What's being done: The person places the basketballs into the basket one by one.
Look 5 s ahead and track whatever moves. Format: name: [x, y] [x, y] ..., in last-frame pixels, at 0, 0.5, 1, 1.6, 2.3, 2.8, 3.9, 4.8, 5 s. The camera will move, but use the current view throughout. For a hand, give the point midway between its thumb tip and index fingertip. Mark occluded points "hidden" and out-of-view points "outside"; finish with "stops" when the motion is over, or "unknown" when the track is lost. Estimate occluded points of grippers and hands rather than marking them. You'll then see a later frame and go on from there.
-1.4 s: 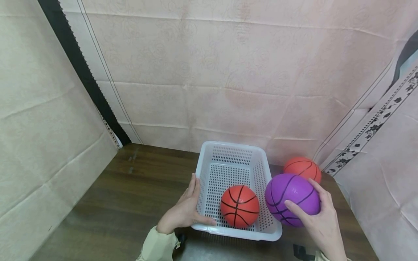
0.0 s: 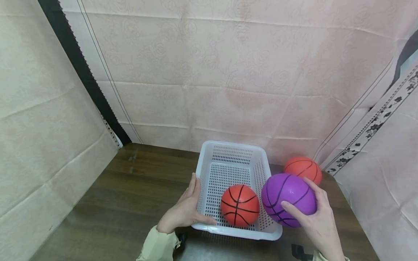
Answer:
purple basketball: [289, 200] [288, 200] [288, 201] [284, 202] [280, 204] [274, 205] [261, 197] [252, 197] [252, 198]
right hand: [294, 188] [293, 189] [293, 189] [288, 191] [282, 193] [275, 194] [271, 191] [268, 195] [266, 197]

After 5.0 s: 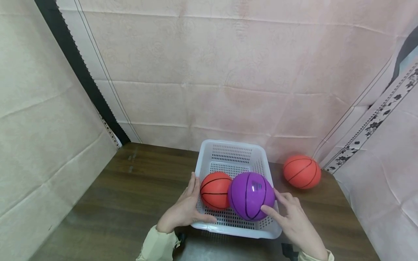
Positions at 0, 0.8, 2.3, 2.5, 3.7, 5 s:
right hand: [266, 196] [268, 194] [320, 172] [324, 170] [323, 173] [315, 172]

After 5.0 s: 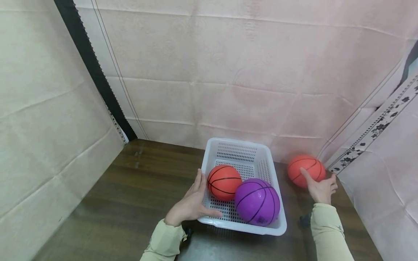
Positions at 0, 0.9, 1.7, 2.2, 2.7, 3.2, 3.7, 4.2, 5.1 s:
orange basketball: [306, 171] [306, 171] [308, 172] [309, 173] [310, 172] [309, 168] [307, 168] [304, 165] [298, 162]

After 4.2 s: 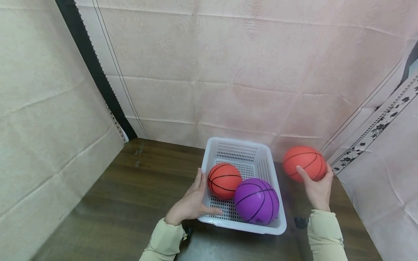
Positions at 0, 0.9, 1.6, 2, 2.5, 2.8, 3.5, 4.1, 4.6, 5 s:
orange basketball: [304, 165] [298, 161] [292, 159] [289, 159] [287, 159] [286, 159] [279, 158] [275, 159] [272, 160] [270, 161]
right hand: [312, 164] [307, 162] [300, 159] [296, 160] [295, 160] [293, 159] [286, 158] [281, 159] [279, 160] [276, 161]

